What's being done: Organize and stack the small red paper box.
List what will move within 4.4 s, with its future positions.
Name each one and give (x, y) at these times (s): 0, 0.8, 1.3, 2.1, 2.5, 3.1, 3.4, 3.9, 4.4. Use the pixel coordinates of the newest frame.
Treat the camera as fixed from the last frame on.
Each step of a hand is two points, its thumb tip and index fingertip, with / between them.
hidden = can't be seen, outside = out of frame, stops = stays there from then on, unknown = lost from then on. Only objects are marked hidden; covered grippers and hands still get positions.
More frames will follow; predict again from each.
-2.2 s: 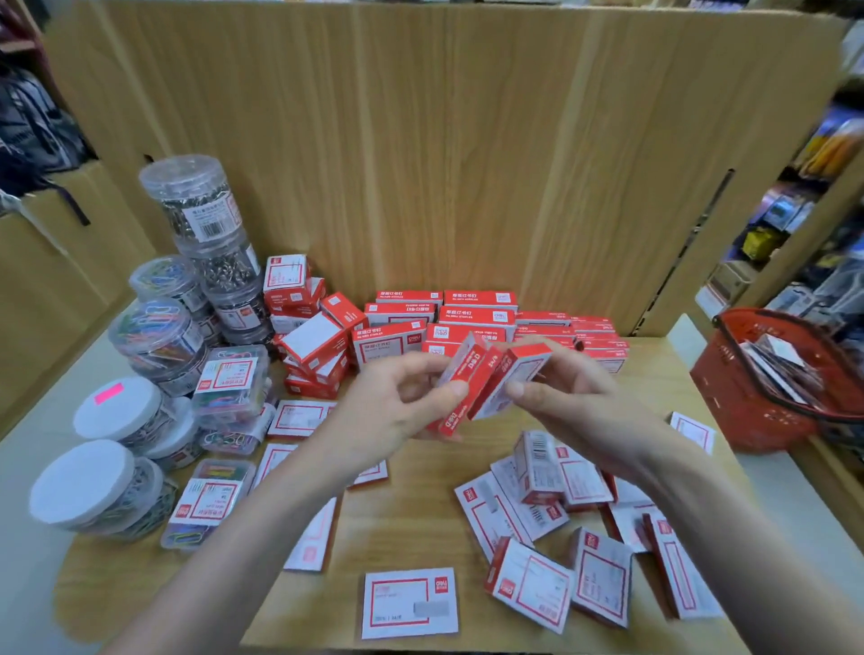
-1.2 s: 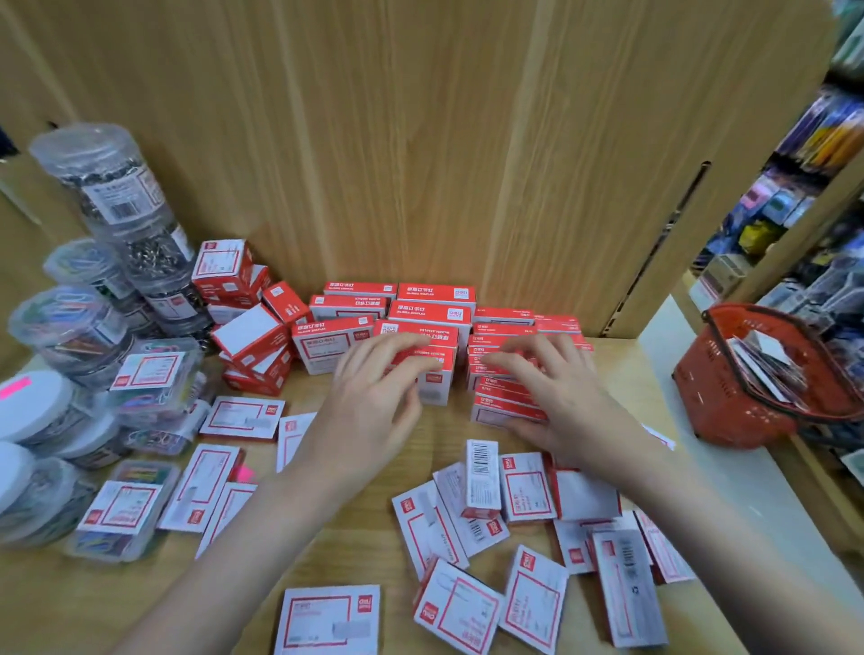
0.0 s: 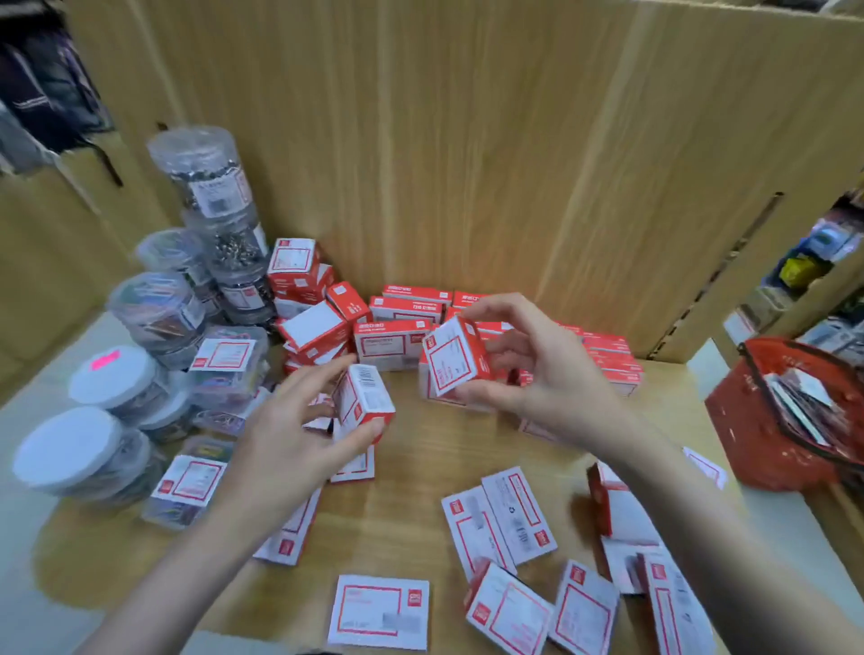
small red-and-white box: (365, 401) (309, 318) stops
small red-and-white box: (454, 358) (345, 279) stops
flat red-and-white staple box: (319, 412) (319, 412) (306, 412) (285, 411) (339, 418) (408, 469) (418, 463) (325, 481) (391, 462)
flat red-and-white staple box: (354, 459) (354, 459) (354, 459) (354, 459) (354, 459) (354, 459) (362, 491) (258, 508) (325, 482)
flat red-and-white staple box: (289, 532) (289, 532) (289, 532) (289, 532) (290, 513) (335, 475) (318, 477) (284, 510) (351, 488)
flat red-and-white staple box: (259, 464) (259, 464) (259, 461) (258, 455) (282, 444) (327, 426) (317, 433) (306, 434) (332, 434)
left hand: (384, 430)/(375, 356) (322, 343)/(302, 287) (315, 422)/(335, 409) (269, 471)/(270, 467) (289, 476)/(288, 479) (349, 491)/(347, 443) (323, 474)/(315, 418) (252, 487)/(268, 449) (315, 454)/(323, 432)
right hand: (447, 396)/(461, 322) (406, 300)/(401, 282) (387, 426)/(383, 417) (333, 442)/(313, 419) (335, 431)/(339, 407) (413, 490)/(386, 446) (422, 485)/(393, 436) (342, 507)/(314, 467) (381, 485)/(369, 436)

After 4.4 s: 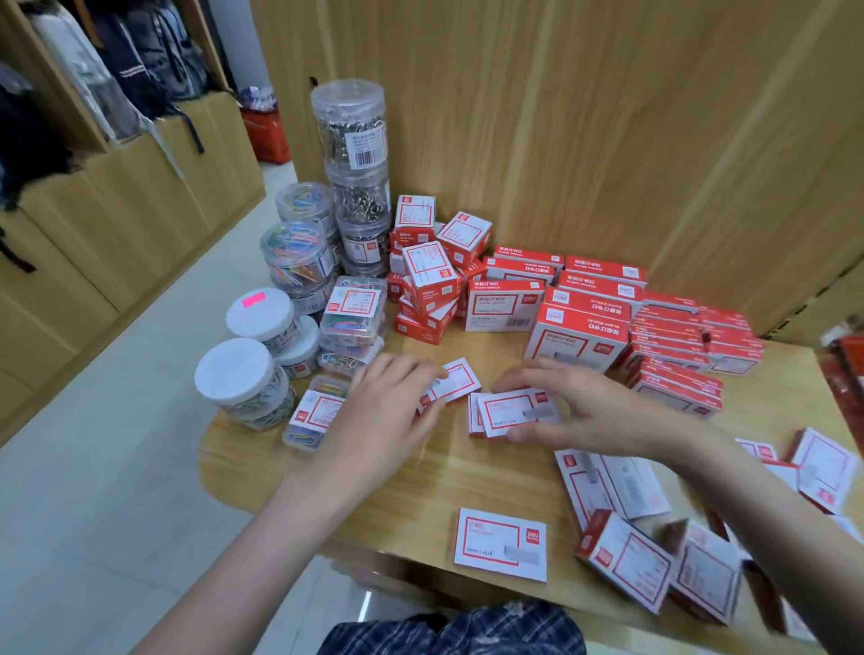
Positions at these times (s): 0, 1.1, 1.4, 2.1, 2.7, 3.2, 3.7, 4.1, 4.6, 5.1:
bunch of flat red-and-white boxes: (678, 389) (678, 389) (678, 389) (682, 414) stops
flat red-and-white staple box: (517, 411) (728, 320) (694, 352) (687, 387) hidden hidden hidden hidden hidden hidden
flat red-and-white staple box: (478, 416) (793, 296) (766, 324) (771, 355) hidden hidden hidden hidden hidden hidden
flat red-and-white staple box: (481, 429) (742, 290) (710, 323) (698, 362) hidden hidden hidden hidden hidden hidden
flat red-and-white staple box: (451, 382) (438, 385) (438, 385) (438, 385) (452, 383) (586, 423) (645, 437) (682, 424) (736, 331) (683, 335)
flat red-and-white staple box: (501, 544) (501, 544) (501, 544) (501, 544) (501, 544) (502, 543) (507, 442) (623, 402) (746, 344) (717, 347)
left hand: (441, 397)/(440, 381) (583, 349)/(589, 330) (604, 352)/(613, 335) (616, 378)/(628, 364) (454, 419)/(442, 373) (512, 544)/(511, 469) (528, 464)/(516, 427) (621, 390)/(647, 380) (632, 398)/(643, 376) (620, 504)/(648, 452)
right hand: (502, 432)/(485, 387) (709, 333)/(749, 310) (678, 365)/(695, 327) (667, 421)/(675, 373) (494, 392)/(480, 369) (591, 451)/(561, 399) (638, 469)/(637, 416) (672, 428)/(664, 387) (728, 326)/(766, 325) (705, 436)/(693, 404)

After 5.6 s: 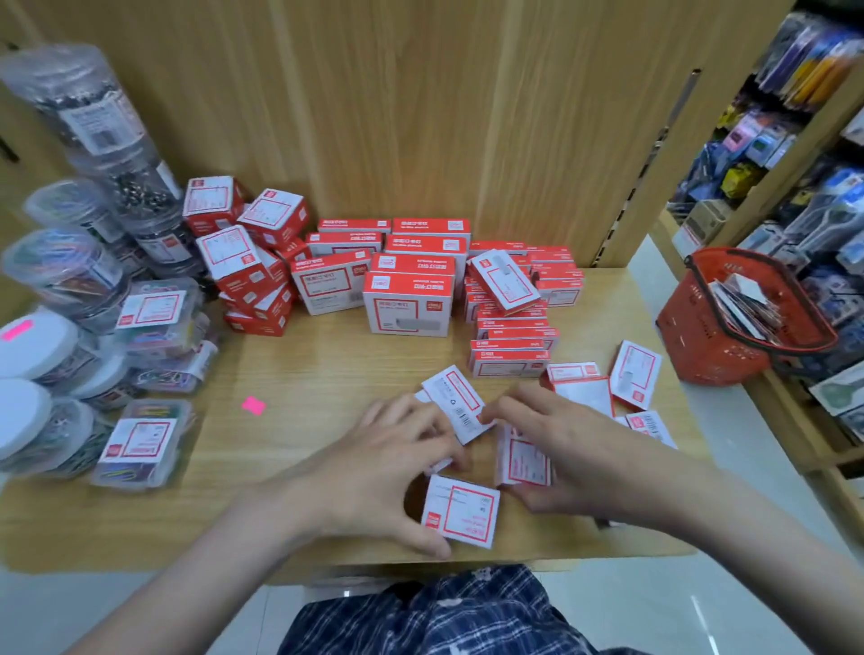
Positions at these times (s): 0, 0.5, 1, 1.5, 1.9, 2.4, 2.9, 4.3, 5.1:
small red-and-white box: (459, 511) (298, 376) (254, 363) (270, 363) stops
small red-and-white box: (525, 456) (383, 315) (268, 328) (241, 340) stops
flat red-and-white staple box: (431, 439) (431, 439) (431, 439) (431, 439) (431, 439) (431, 439) (431, 439) (431, 439) (401, 450)
flat staple box with barcode: (458, 402) (458, 402) (458, 402) (458, 402) (458, 402) (458, 402) (458, 402) (458, 402) (483, 426)
flat red-and-white staple box: (635, 373) (635, 373) (635, 373) (635, 373) (635, 373) (633, 370) (681, 365) (520, 320) (525, 328)
small red box with blank white side: (585, 396) (585, 396) (585, 396) (585, 396) (585, 396) (585, 396) (587, 401) (398, 376) (392, 362)
left hand: (459, 548)/(473, 469) (317, 410)/(295, 366) (267, 393)/(222, 354) (238, 396)/(235, 339) (412, 447)/(473, 411) (500, 394)/(523, 376) (585, 425)/(580, 374) (407, 387)/(421, 350) (409, 477)/(416, 434)
right hand: (502, 484)/(468, 414) (379, 329)/(373, 271) (236, 345)/(261, 298) (362, 322)/(347, 308) (580, 378)/(570, 366) (618, 387)/(622, 333) (657, 378)/(669, 354) (523, 297)/(546, 286) (472, 451)/(489, 427)

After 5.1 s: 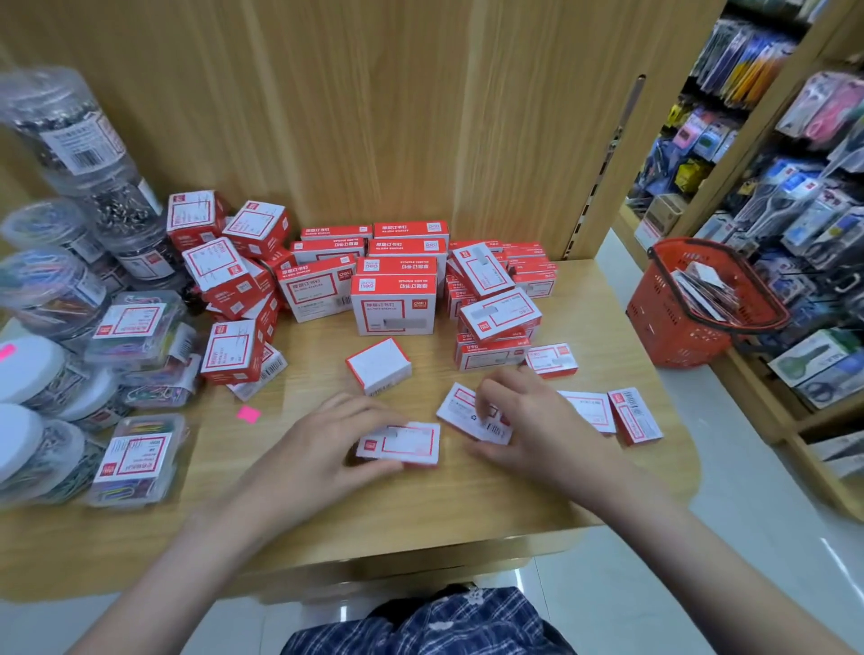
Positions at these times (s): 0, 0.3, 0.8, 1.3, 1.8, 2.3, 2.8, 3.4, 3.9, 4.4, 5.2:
flat red-and-white staple box: (400, 442) (424, 373) (492, 301) stops
flat staple box with barcode: (475, 413) (505, 338) (509, 264) (493, 272) stops
small red box with blank white side: (379, 366) (379, 366) (379, 366) (379, 366) (379, 366) (379, 366) (387, 365) (435, 350) (419, 315) (401, 305) (232, 327)
flat red-and-white staple box: (586, 411) (586, 411) (586, 411) (586, 411) (561, 400) (515, 399) (515, 399) (521, 424) (494, 219) (464, 237) (464, 237)
tiny red-and-white staple box: (635, 415) (635, 415) (635, 415) (635, 415) (626, 340) (589, 310) (555, 292) (555, 292) (555, 292) (555, 292) hidden
tiny red-and-white staple box: (551, 359) (551, 359) (551, 359) (551, 359) (551, 359) (567, 317) (564, 312) (560, 304) (560, 304) hidden hidden
left hand: (410, 466)/(412, 426) (421, 395)/(425, 367) (494, 319)/(472, 284) (542, 407)/(547, 381) (538, 427)/(537, 377) (470, 369)/(473, 342) (402, 389)/(384, 347) (451, 376)/(446, 326) (440, 338)/(418, 283) (427, 321)/(401, 266) (151, 422)/(173, 398)
right hand: (466, 438)/(481, 415) (512, 362)/(518, 356) (504, 276)/(521, 270) (595, 360)/(592, 347) (618, 366)/(628, 328) (580, 332)/(590, 311) (547, 330)/(548, 329) (514, 434)/(527, 404) (489, 223)/(506, 212) (464, 201)/(468, 202) (238, 328)/(240, 321)

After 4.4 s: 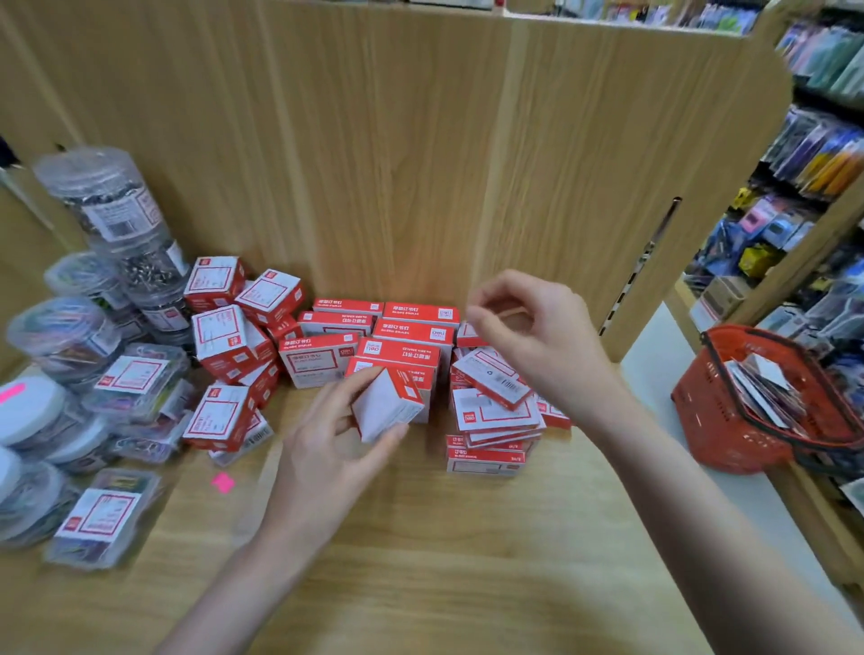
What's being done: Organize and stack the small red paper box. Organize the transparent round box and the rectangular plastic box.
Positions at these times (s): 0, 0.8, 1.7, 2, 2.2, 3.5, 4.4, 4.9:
small red box with blank white side: (386, 404) (205, 395) (198, 392) stops
clear round tub of colored paper clips: (84, 278) (84, 278) (84, 278) (84, 278) (84, 278) (57, 278) (74, 276) (70, 273)
left hand: (406, 430)/(389, 368) (111, 494)/(138, 472) (260, 446)/(303, 405) (340, 458)/(376, 405) (341, 452)/(374, 405) (89, 340)/(54, 276) (106, 334)/(86, 287) (55, 389)/(69, 343)
right hand: (465, 310)/(467, 312) (226, 398)/(224, 396) (422, 441)/(473, 368) (452, 437)/(484, 366) (458, 437)/(483, 364) outside/(37, 267) (24, 297)/(64, 282) (52, 359)/(42, 330)

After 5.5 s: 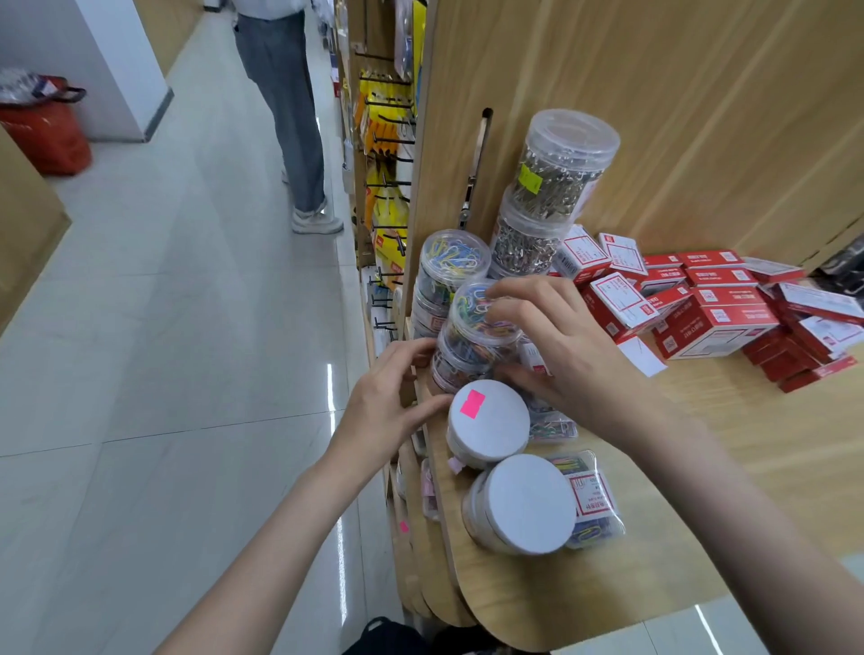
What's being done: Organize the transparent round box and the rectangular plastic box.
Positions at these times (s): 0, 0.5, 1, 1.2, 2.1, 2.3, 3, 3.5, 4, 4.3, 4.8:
left hand: (453, 394)/(443, 343) (457, 394)/(440, 336) (445, 399)/(427, 342) (468, 467)/(463, 402) (475, 458)/(464, 393) (463, 460)/(461, 388) (447, 451)/(439, 390) (549, 469)/(499, 425) (554, 523)/(515, 472) (544, 521)/(503, 469) (534, 520)/(501, 467)
right hand: (501, 358)/(488, 313) (530, 352)/(494, 316) (546, 355)/(513, 313) (565, 423)/(508, 415) (519, 423)/(508, 396) (529, 425)/(505, 392) (532, 409)/(495, 388) (517, 406)/(474, 406) (526, 415)/(506, 405) (534, 410)/(508, 408) (533, 409)/(506, 410)

